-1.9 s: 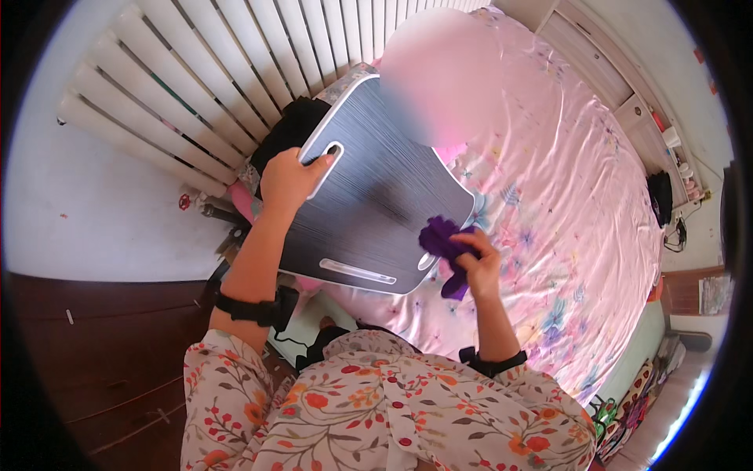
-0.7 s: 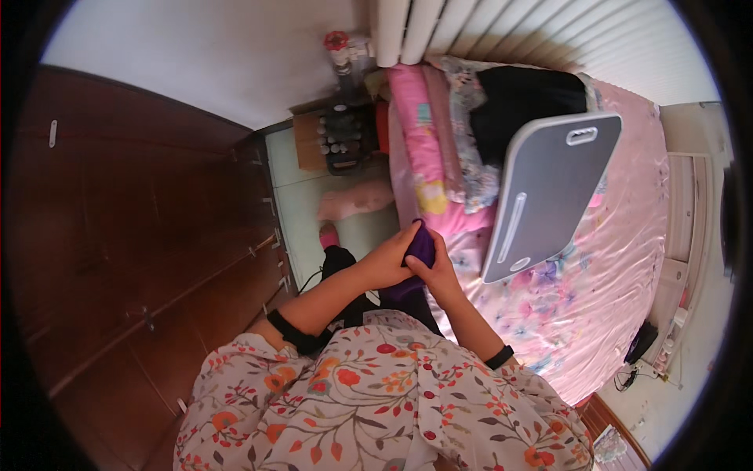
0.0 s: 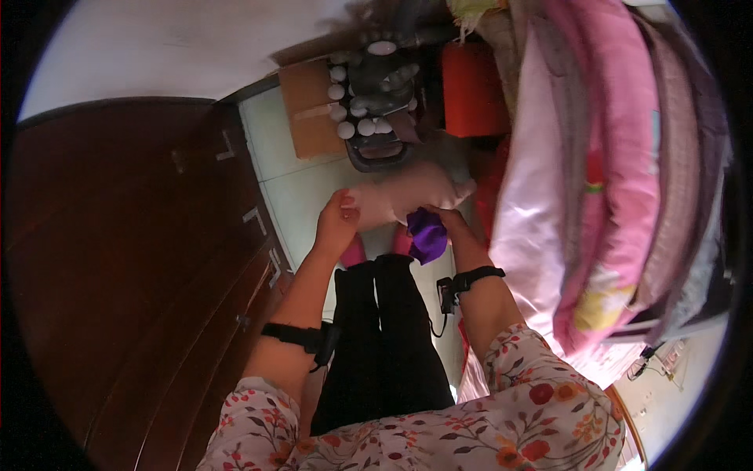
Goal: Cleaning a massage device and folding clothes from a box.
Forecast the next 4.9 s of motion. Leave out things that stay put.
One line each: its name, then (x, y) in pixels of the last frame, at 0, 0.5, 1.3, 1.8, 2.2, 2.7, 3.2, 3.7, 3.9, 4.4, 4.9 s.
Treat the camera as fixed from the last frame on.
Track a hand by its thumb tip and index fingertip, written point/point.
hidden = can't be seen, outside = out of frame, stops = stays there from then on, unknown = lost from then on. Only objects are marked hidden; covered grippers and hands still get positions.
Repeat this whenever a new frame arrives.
purple cloth: (426, 235) (419, 224) (390, 169) (391, 283) (393, 420) outside (523, 463) (533, 414) (599, 429) (626, 423) (618, 427)
black massager with gray balls: (374, 118) (359, 113) (363, 114) (342, 205) (329, 300) (394, 455) outside outside outside outside outside
green hand-shaped neck massager: (381, 82) (381, 82) (378, 83) (365, 186) (378, 301) outside (579, 449) (578, 388) (573, 446) hidden hidden
pink plush toy: (406, 192) (400, 188) (436, 191) (436, 191) (436, 191) (436, 191) hidden hidden hidden hidden hidden
left hand: (356, 209)/(350, 189) (355, 151)/(347, 140) (358, 158)/(352, 145) (333, 262)/(330, 247) (306, 335)/(297, 307) (311, 381)/(306, 359) (392, 428)/(380, 406) (493, 468)/(500, 450) outside/(538, 465) outside/(570, 470) outside/(580, 463)
right hand: (423, 202)/(427, 198) (426, 194)/(430, 187) (383, 142)/(414, 100) (388, 251)/(397, 208) (388, 392)/(388, 375) outside (549, 451)/(551, 444) (555, 396)/(557, 386) (625, 419)/(626, 408) (625, 432)/(625, 416) (608, 439)/(603, 429)

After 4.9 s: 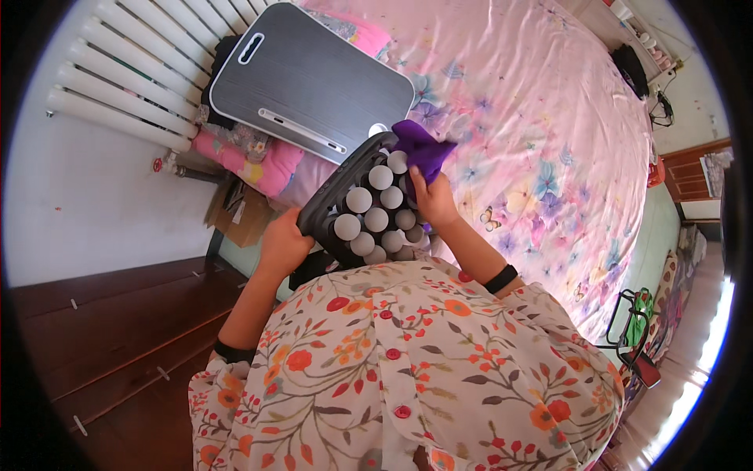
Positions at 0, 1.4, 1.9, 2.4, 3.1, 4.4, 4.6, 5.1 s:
purple cloth: (422, 150) (372, 173) (376, 155) (387, 151) (451, 188) (429, 173) (434, 199) (454, 156)
black massager with gray balls: (367, 206) (368, 217) (357, 219) (370, 207) (358, 195) (366, 188) (365, 186) (371, 159)
left hand: (306, 236)/(304, 211) (311, 211)/(307, 193) (308, 210)/(305, 194) (311, 202)/(312, 182) (295, 205)/(298, 179) (297, 203)/(306, 176) (296, 201)/(304, 176) (294, 188)/(303, 161)
right hand: (408, 168)/(410, 172) (367, 182)/(352, 180) (359, 181)/(344, 175) (383, 159)/(372, 152) (456, 159)/(442, 148) (434, 174)/(420, 158) (437, 190)/(426, 178) (459, 166)/(453, 144)

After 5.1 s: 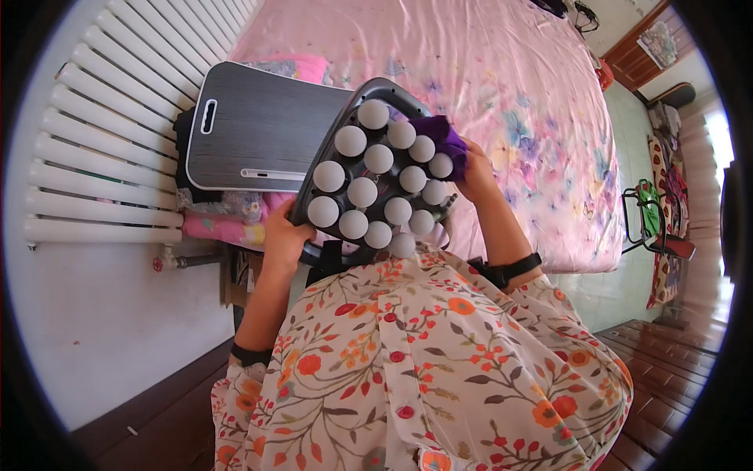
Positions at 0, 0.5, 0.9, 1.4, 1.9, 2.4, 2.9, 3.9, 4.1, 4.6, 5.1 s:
purple cloth: (441, 141) (422, 166) (391, 157) (441, 173) (422, 180) (397, 141) (433, 157) (418, 176) (424, 199) (428, 190) (437, 227)
black massager with gray balls: (371, 174) (365, 179) (352, 181) (354, 198) (362, 201) (362, 195) (350, 204) (360, 197) (354, 193) (347, 172) (355, 182)
left hand: (312, 228)/(308, 201) (318, 235)/(315, 212) (314, 237)/(311, 220) (301, 241)/(296, 215) (307, 237)/(306, 209) (314, 232)/(307, 205) (301, 235)/(291, 210) (307, 235)/(302, 208) stops
right hand: (449, 148)/(436, 132) (446, 165)/(435, 145) (389, 187)/(390, 172) (452, 152)/(428, 139) (424, 170)/(401, 169) (417, 161)/(397, 157) (436, 147)/(422, 129) (418, 148)/(404, 163) (425, 158)/(409, 171) (422, 175)/(414, 150) (425, 224)/(396, 198)

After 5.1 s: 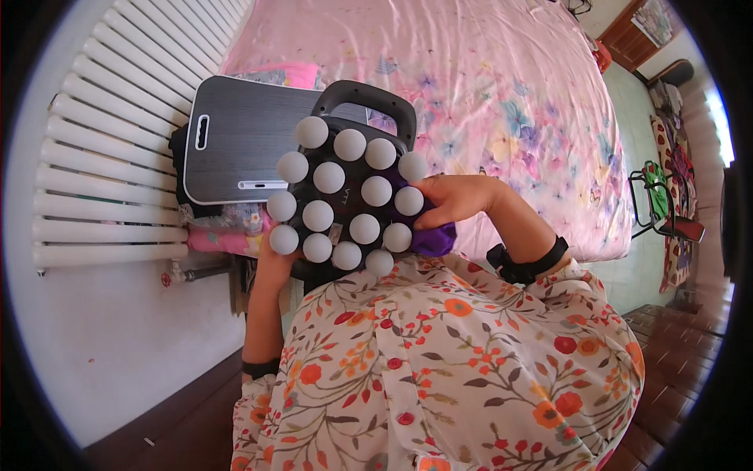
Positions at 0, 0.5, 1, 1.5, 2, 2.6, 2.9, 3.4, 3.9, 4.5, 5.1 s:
purple cloth: (431, 230) (429, 201) (417, 208) (411, 204) (389, 189) (396, 213) (407, 231) (416, 229) (412, 227) (401, 208) (370, 233)
black massager with gray balls: (347, 188) (360, 203) (363, 196) (339, 201) (312, 202) (314, 209) (331, 211) (350, 209) (336, 209) (320, 205) (321, 202)
left hand: (302, 243)/(296, 218) (308, 248)/(299, 218) (307, 241)/(297, 209) (299, 254)/(296, 235) (298, 261)/(295, 248) (289, 262)/(283, 243) (286, 258)/(280, 239) (294, 249)/(288, 228) (289, 253)/(286, 231) (290, 255)/(283, 231) (290, 261)/(288, 243)
right hand: (418, 227)/(387, 203) (423, 224)/(416, 207) (419, 226)/(412, 209) (400, 211)/(389, 196) (388, 194)/(385, 172) (401, 217)/(387, 201) (397, 228)/(381, 210) (403, 229)/(395, 211) (397, 219)/(384, 201) (398, 206)/(396, 192) (384, 240)/(362, 221)

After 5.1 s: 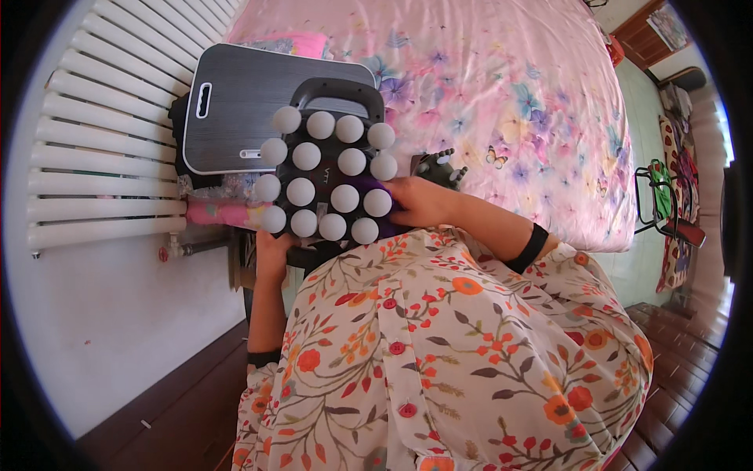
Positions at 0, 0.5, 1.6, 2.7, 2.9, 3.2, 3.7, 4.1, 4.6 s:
purple cloth: (379, 205) (389, 207) (395, 204) (385, 184) (383, 204) (389, 194) (392, 193) (394, 197) (381, 196)
black massager with gray balls: (327, 172) (344, 177) (328, 173) (318, 173) (314, 171) (322, 171) (336, 171) (327, 167) (329, 172)
right hand: (393, 213)/(371, 192) (411, 222)/(392, 205) (413, 213)/(392, 194) (392, 208)/(383, 184) (402, 216)/(387, 200) (399, 210)/(380, 182) (405, 210)/(382, 190) (405, 207)/(377, 182) (396, 209)/(375, 186)

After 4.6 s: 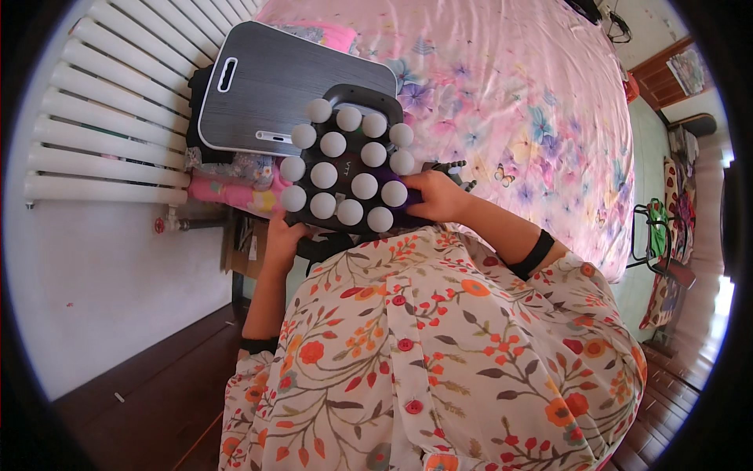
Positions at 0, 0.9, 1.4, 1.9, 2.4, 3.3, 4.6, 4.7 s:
purple cloth: (397, 195) (403, 212) (396, 209) (402, 215) (403, 221) (392, 216) (396, 213) (401, 211)
left hand: (307, 225)/(306, 205) (307, 228)/(307, 206) (303, 223)/(306, 208) (308, 225)/(310, 204) (307, 219)/(309, 198) (308, 222)/(309, 202) (321, 214)/(325, 209) (321, 213)/(325, 209)
right hand: (410, 210)/(392, 185) (410, 228)/(393, 207) (401, 228)/(381, 199) (405, 230)/(389, 206) (397, 223)/(380, 198) (401, 225)/(392, 202) (413, 226)/(388, 204) (419, 226)/(394, 204)

